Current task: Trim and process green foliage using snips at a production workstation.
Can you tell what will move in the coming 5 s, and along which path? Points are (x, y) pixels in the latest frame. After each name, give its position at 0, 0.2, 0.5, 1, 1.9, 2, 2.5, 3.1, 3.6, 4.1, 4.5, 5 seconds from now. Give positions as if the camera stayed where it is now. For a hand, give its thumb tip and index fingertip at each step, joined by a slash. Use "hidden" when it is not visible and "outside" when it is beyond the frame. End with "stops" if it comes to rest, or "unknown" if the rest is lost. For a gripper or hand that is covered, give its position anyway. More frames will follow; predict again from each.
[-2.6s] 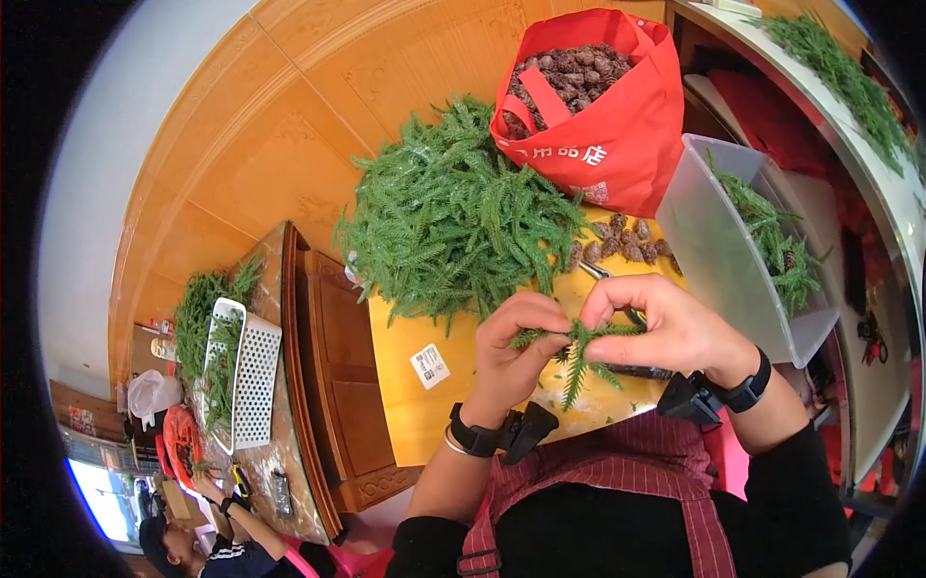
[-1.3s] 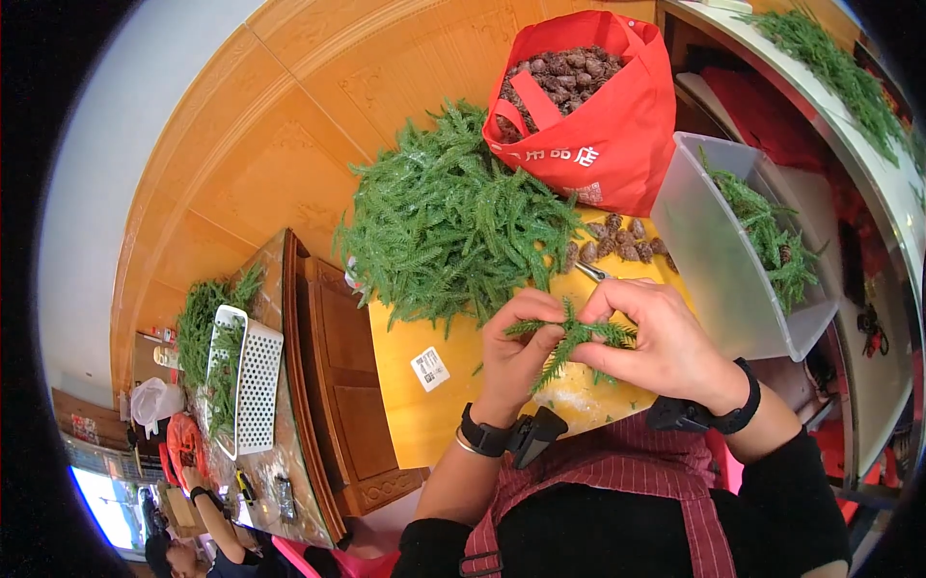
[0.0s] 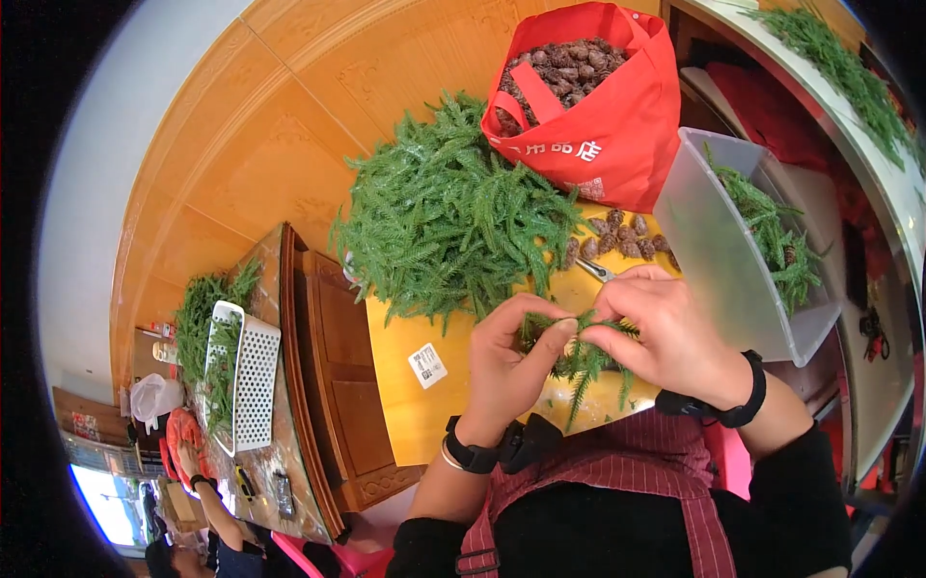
green artificial pine sprig: (583, 347) (583, 353) (575, 337) (571, 337) (576, 335) (577, 336) (582, 343) (601, 343) (602, 339) (597, 344) (596, 341) (594, 334)
left hand: (568, 328)/(563, 319) (573, 320)/(570, 317) (557, 310)/(556, 308) (551, 310)/(551, 310) (557, 307)/(557, 310) (555, 307)/(557, 312) (504, 310)/(544, 306) (574, 356)/(582, 320) (571, 347)/(575, 330) (573, 352)/(575, 338) (572, 346)/(569, 339) (561, 348)/(561, 314)
right hand: (594, 336)/(613, 323) (592, 323)/(609, 313) (592, 339)/(595, 314) (591, 339)/(592, 314) (593, 337)/(597, 313) (595, 338)/(599, 314) (591, 327)/(584, 313) (608, 327)/(572, 341) (591, 347)/(569, 358) (584, 345)/(560, 359) (580, 351)/(555, 358) (600, 343)/(569, 334)

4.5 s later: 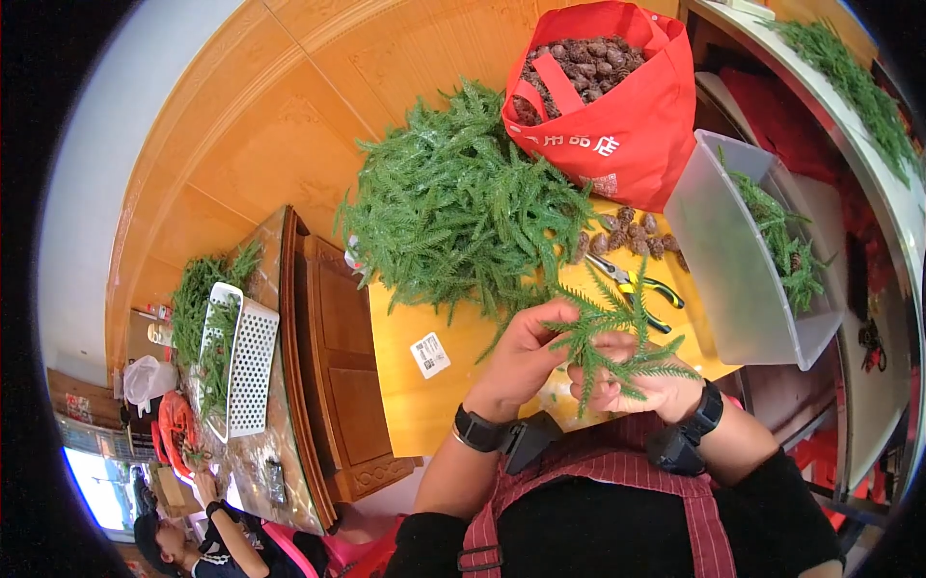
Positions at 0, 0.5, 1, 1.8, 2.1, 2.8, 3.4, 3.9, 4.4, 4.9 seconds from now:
green artificial pine sprig: (608, 335) (606, 330) (593, 322) (570, 298) (557, 301) (571, 314) (569, 320) (572, 326) (559, 329) (524, 309)
yellow and black needle-nose pliers: (628, 282) (628, 282) (628, 282) (622, 279) (651, 290) (613, 325) (600, 324) (601, 332) (628, 277) (610, 289)
left hand: (584, 339)/(581, 333) (572, 341)/(573, 306) (576, 343)/(575, 322) (563, 337)/(563, 318) (556, 334)/(552, 319) (565, 337)/(561, 323) (564, 345)/(563, 332) (559, 349)/(558, 337) (552, 342)/(547, 333) (525, 343)/(526, 316)
right hand: (590, 345)/(565, 351) (610, 338)/(578, 328) (627, 314)/(636, 262) (646, 307)/(647, 279) (668, 309)/(672, 324) (620, 371)/(621, 364) (616, 371)/(628, 356) (617, 371)/(627, 360) (628, 325)/(646, 330) (635, 330)/(645, 314)

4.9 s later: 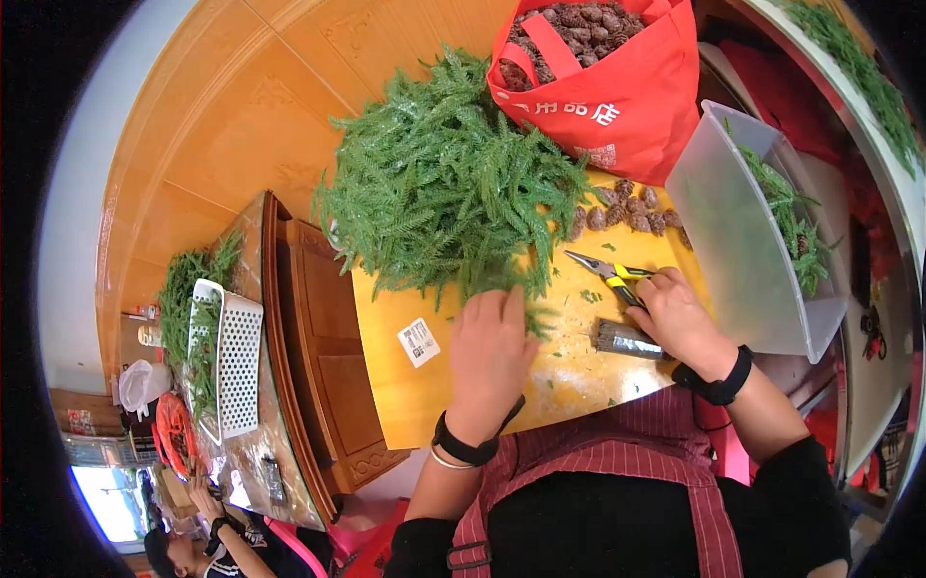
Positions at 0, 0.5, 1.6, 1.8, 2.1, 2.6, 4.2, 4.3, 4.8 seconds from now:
yellow and black needle-nose pliers: (613, 275) (590, 265) stops
small brown pine cone: (596, 218) (601, 220) (600, 324) (594, 334) (592, 332) (595, 325) (600, 297) (598, 295) (601, 307)
thin brown wire: hidden hidden (571, 329) (571, 334) (573, 334) (574, 324) (607, 294) stops
left hand: (520, 330)/(519, 301) (582, 342)/(577, 343) (552, 339)/(540, 342) (555, 343)/(543, 346) (565, 339)/(551, 343) (562, 330)/(545, 335) (556, 287)/(579, 277) (549, 284)/(574, 276) (561, 289)/(583, 289)
right hand: (636, 312)/(647, 296) (619, 230)/(617, 218) (608, 330)/(581, 293) (603, 338)/(577, 299) (608, 337)/(581, 298) (603, 335)/(587, 301) (620, 295)/(612, 284) (617, 293)/(610, 284) (619, 292)/(618, 286)

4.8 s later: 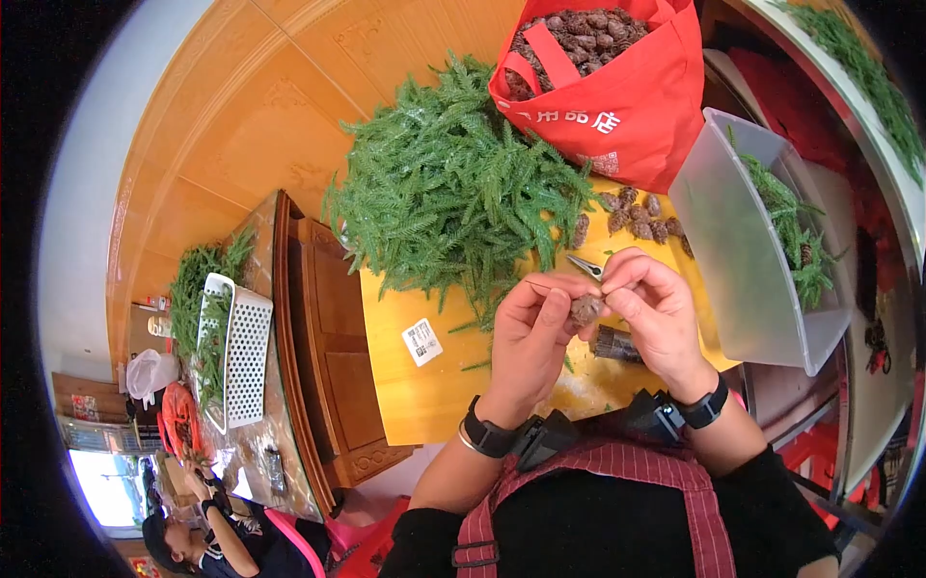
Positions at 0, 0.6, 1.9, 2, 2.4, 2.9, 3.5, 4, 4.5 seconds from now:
small brown pine cone: (584, 309) (584, 348) (584, 343) (588, 344) (592, 342) (582, 342) (591, 353) (592, 355) (578, 343)
thin brown wire: (599, 295) hidden (591, 316) (595, 316) (598, 310) (588, 308) (596, 331) (599, 341) (577, 315)
left hand: (555, 292)/(577, 292) (572, 316)/(595, 321) (578, 340)/(585, 324) (582, 343)/(589, 327) (585, 343)/(590, 325) (572, 338)/(581, 325) (584, 359)/(588, 335) (591, 368)/(591, 340) (580, 350)/(574, 325)
right hand: (612, 297)/(612, 291) (612, 349)/(593, 324) (608, 297)/(598, 294) (607, 301)/(599, 297) (602, 304)/(608, 296) (618, 329)/(600, 303) (611, 356)/(606, 334) (610, 352)/(609, 341) (622, 300)/(619, 299)

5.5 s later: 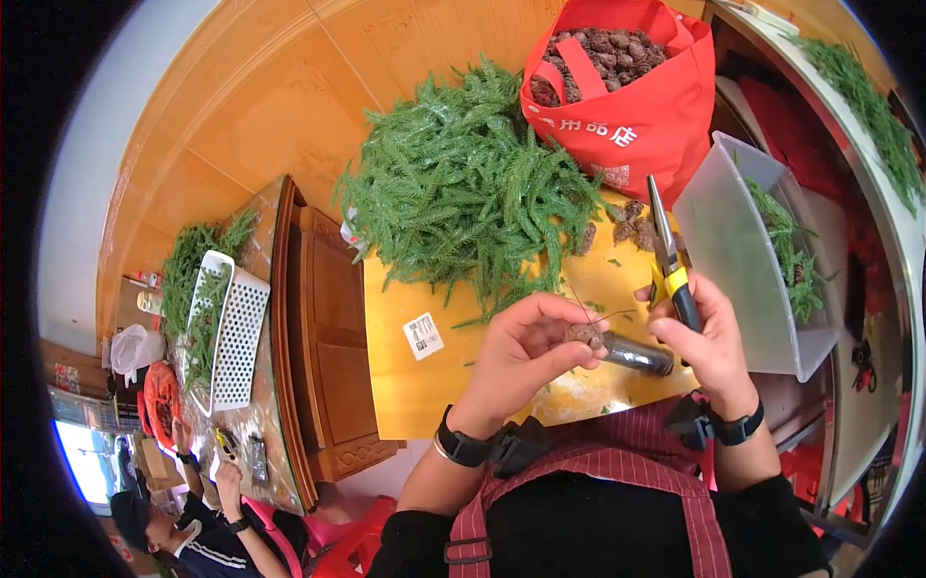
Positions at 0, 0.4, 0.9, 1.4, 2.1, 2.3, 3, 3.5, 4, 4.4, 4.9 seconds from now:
yellow and black needle-nose pliers: (671, 269) (646, 274) (652, 299) (652, 297) (610, 288) (609, 290) (609, 283) (609, 283) (610, 290) (611, 289) (666, 319)
small brown pine cone: (584, 337) (589, 336) (565, 326) (558, 324) (564, 335) (571, 335) (583, 346) (584, 343) (565, 332) (547, 335) (544, 311)
thin brown wire: (592, 318) (596, 310) (575, 306) (576, 311) (585, 316) (591, 315) hidden hidden (584, 316) (569, 316) (563, 293)
left hand: (584, 351)/(585, 319) (572, 328)/(591, 304) (557, 330)/(568, 300) (577, 348)/(566, 300) (564, 351)/(574, 311) (571, 351)/(580, 311) (583, 356)/(592, 328) (588, 354)/(592, 328) (575, 342)/(571, 318) (556, 342)/(551, 321) (558, 326)/(545, 298)
right hand: (658, 322)/(663, 303) (625, 325)/(651, 310) (649, 345)/(673, 334) (643, 344)/(673, 335) (625, 317)/(636, 299) (631, 318)/(637, 302) (612, 333)/(619, 327) (619, 327)/(620, 323) (631, 318)/(636, 296) (636, 314)/(640, 300) (691, 353)/(699, 348)

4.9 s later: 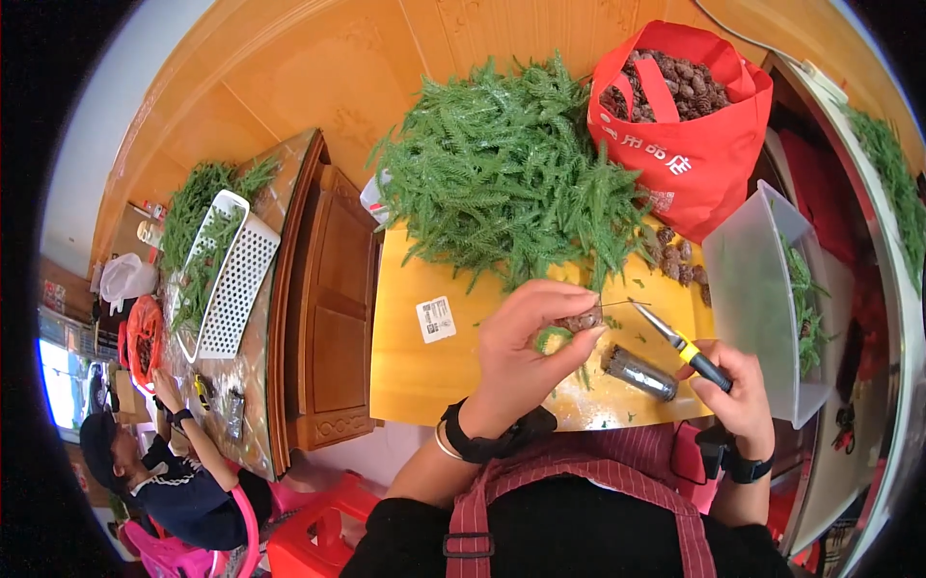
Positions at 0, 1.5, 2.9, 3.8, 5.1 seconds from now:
yellow and black needle-nose pliers: (684, 347) (664, 371) (666, 359) (658, 369) (654, 303)
small brown pine cone: (582, 318) (617, 331) (599, 322) (600, 312) (593, 320)
thin brown wire: (603, 303) (631, 310) (624, 308) (621, 297) hidden
left hand: (591, 335)/(588, 306) (618, 319)/(621, 300) (620, 336)/(611, 303) (609, 322)/(611, 324) (597, 337)/(598, 301)
right hand: (701, 383)/(709, 380) (660, 399)/(680, 402) (669, 394)/(676, 385) (659, 402)/(660, 400) (655, 343)/(657, 323)

